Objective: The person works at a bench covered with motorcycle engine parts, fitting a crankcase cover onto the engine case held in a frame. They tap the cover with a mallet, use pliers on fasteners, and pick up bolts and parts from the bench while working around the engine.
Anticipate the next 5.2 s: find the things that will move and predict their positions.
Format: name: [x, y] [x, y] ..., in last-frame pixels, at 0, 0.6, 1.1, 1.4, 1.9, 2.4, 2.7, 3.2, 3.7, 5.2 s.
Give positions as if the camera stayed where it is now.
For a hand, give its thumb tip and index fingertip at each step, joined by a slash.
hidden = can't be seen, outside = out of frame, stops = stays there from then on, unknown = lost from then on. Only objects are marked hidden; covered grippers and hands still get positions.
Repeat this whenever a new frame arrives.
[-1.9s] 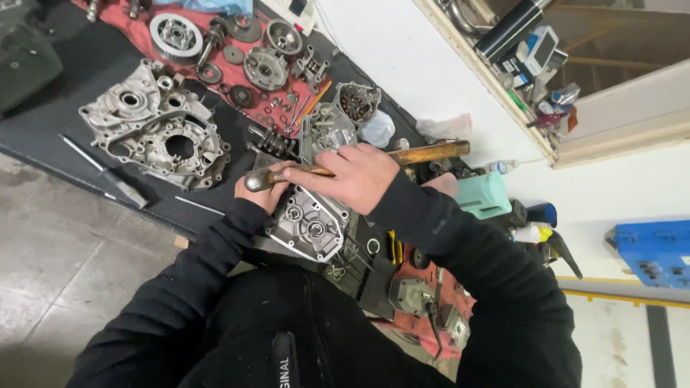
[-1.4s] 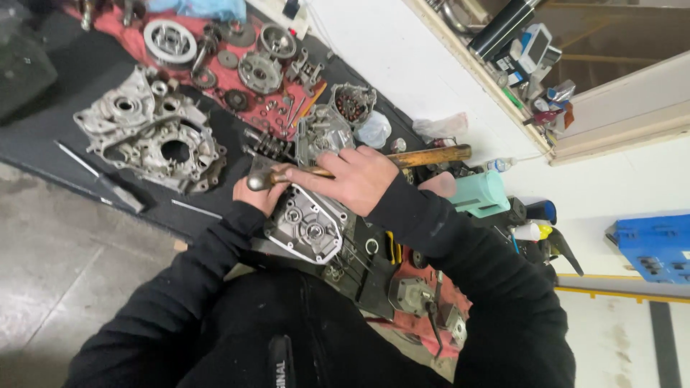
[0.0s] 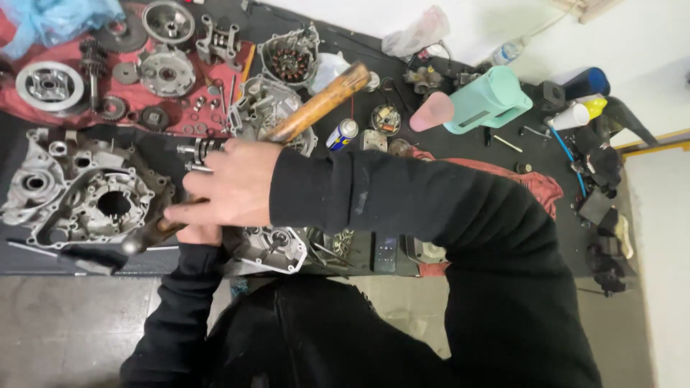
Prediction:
wooden-handled ball-peen hammer: [243, 160] [259, 154] [266, 155] [272, 148] [260, 172] [290, 153] [339, 171] [365, 204] [372, 224] [462, 226]
yellow-handled pliers: [394, 198] [394, 198] [394, 198] [394, 198] [394, 198] [394, 198] [394, 198] [394, 198] [394, 198] [388, 185]
left hand: [217, 209]/[205, 195] [224, 205]/[215, 193] [226, 206]/[217, 191] [227, 206]/[218, 194] [232, 208]/[227, 194] [239, 206]/[221, 200] [236, 190]/[217, 199] [234, 189]/[215, 199] [236, 187]/[213, 195] [236, 220]/[219, 197]
right hand: [214, 210]/[182, 208] [224, 203]/[191, 200] [230, 202]/[197, 202] [234, 196]/[207, 194] [236, 206]/[192, 209] [260, 184]/[216, 182] [323, 181]/[306, 153] [367, 213]/[363, 191] [372, 240]/[374, 219] [387, 199]/[397, 181]

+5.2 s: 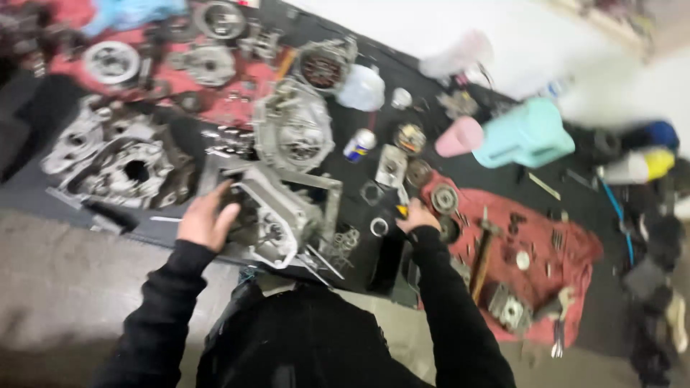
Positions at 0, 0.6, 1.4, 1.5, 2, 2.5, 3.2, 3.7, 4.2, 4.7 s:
yellow-handled pliers: [403, 205] [370, 173] [229, 163] [230, 165] [213, 161] [217, 162] [195, 152] [187, 161] [114, 168] [98, 156]
left hand: [234, 207]/[225, 182] [282, 261]/[282, 230] [282, 243]/[280, 216] [253, 212]/[243, 192] [244, 185]/[234, 163] [284, 270]/[278, 228] [286, 272]/[284, 226] [286, 274]/[284, 227] [289, 270]/[285, 222] [253, 254]/[240, 233]
right hand: [399, 219]/[414, 202] [378, 186]/[368, 169] [273, 172]/[264, 162] [272, 173]/[261, 161] [264, 146]/[260, 108] [264, 116]/[252, 110] [217, 87]/[212, 95] [243, 111]/[237, 110] [192, 110]/[178, 104] [200, 75]/[174, 61]

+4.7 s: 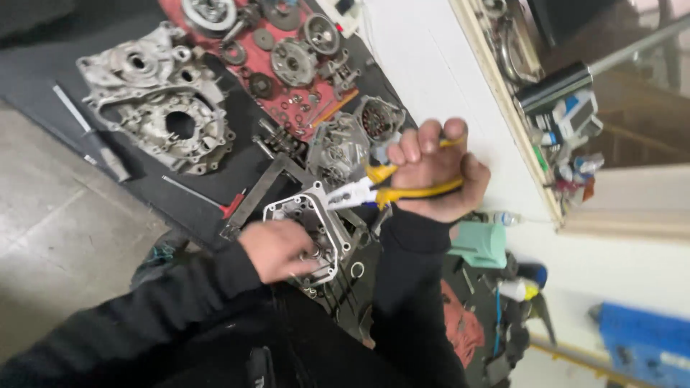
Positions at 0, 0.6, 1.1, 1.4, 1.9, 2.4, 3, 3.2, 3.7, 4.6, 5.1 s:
wooden-handled ball-peen hammer: [422, 327] [422, 327] [422, 327] [422, 327] [422, 327] [417, 321] [466, 316] [510, 324] [458, 287] [474, 294] [468, 293]
yellow-handled pliers: [388, 183] [653, 284] [521, 315] [486, 351] [498, 374] [431, 318] stops
thin steel punch rod: hidden [343, 241] [340, 243] [350, 248] [224, 218] [270, 225] [341, 247] [342, 241] hidden hidden hidden
left hand: [318, 270]/[314, 245] [345, 253]/[351, 243] [341, 249]/[348, 240] [348, 258]/[361, 246] [223, 222]/[232, 208] [273, 232]/[273, 224] [344, 256]/[357, 242] [345, 251]/[357, 240] [344, 254]/[356, 242] [358, 256]/[363, 243] [356, 260]/[366, 241]
right hand: [472, 161]/[453, 136] [575, 326]/[576, 275] [508, 343]/[498, 322] [492, 370]/[483, 361] [468, 368]/[467, 365] [414, 319]/[415, 324] [451, 317]/[465, 318] [477, 318]/[494, 306] [375, 282]/[360, 261] [388, 286]/[370, 267] [381, 288]/[365, 269]

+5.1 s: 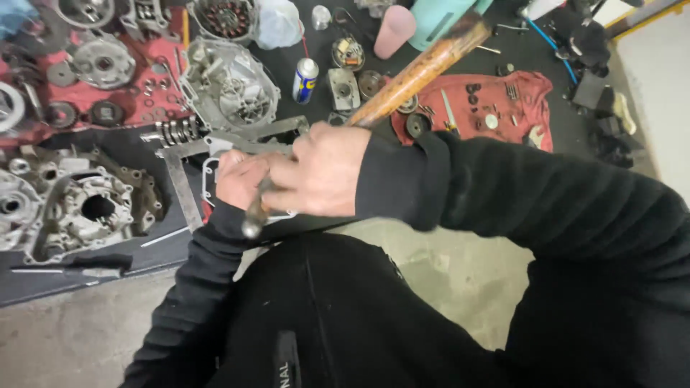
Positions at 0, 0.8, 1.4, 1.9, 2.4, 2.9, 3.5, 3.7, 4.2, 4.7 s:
wooden-handled ball-peen hammer: [350, 124] [340, 130] [346, 124] [316, 160] [336, 142] [357, 119] [359, 112] [352, 124] [326, 154] [349, 142]
right hand: [293, 196]/[259, 200] [286, 193]/[236, 216] [290, 191]/[258, 194] [285, 204]/[245, 224] [294, 196]/[252, 210] [303, 196]/[279, 200] [300, 185]/[277, 188] [299, 188]/[271, 194] [298, 196]/[257, 207] [299, 186]/[266, 184]

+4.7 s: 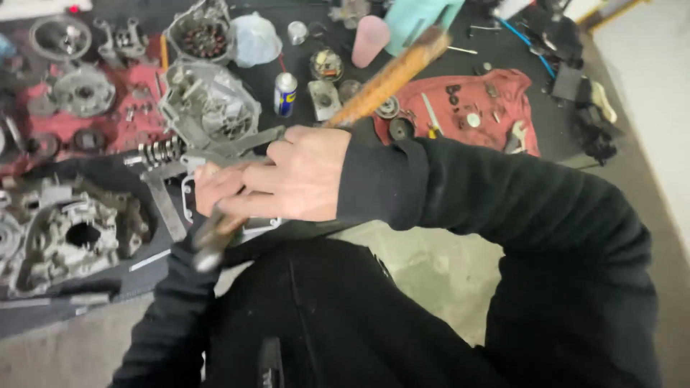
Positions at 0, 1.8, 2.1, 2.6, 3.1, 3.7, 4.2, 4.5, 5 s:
wooden-handled ball-peen hammer: [318, 138] [482, 123] [480, 118] [475, 121] [471, 124] stops
yellow-handled pliers: [433, 133] [433, 133] [433, 133] outside [336, 92] [269, 142] [254, 137] [238, 143] [239, 138]
thin steel punch rod: hidden [175, 254] [259, 176] [259, 172] [250, 167] stops
left hand: [263, 180]/[261, 164] [179, 276]/[175, 263] [251, 190]/[245, 181] [258, 191]/[242, 174] [289, 194]/[227, 159] [291, 198]/[223, 160] [284, 199]/[231, 164] [285, 200]/[233, 165] [273, 193]/[224, 161]
right hand: [271, 186]/[237, 186] [471, 126]/[477, 115] [455, 119]/[458, 113] [491, 90]/[474, 93] [394, 60]/[360, 52] [295, 95]/[254, 77] [258, 98]/[232, 90] [182, 105]/[165, 114] [260, 94]/[219, 79]

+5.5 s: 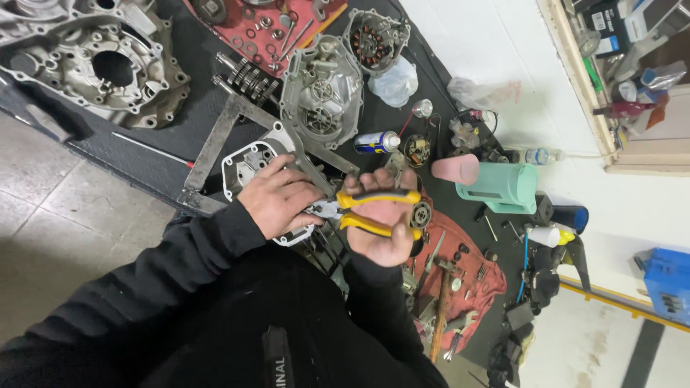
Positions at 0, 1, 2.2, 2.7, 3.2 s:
yellow-handled pliers: [358, 211] [345, 190] [459, 302] [476, 299] [453, 270]
left hand: [318, 223]/[318, 193] [317, 216]/[305, 194] [272, 215]/[275, 201] unknown
right hand: [404, 225]/[408, 170] [402, 174]/[377, 140] [439, 293]/[457, 287] [458, 288]/[476, 290] [438, 261]/[455, 261]

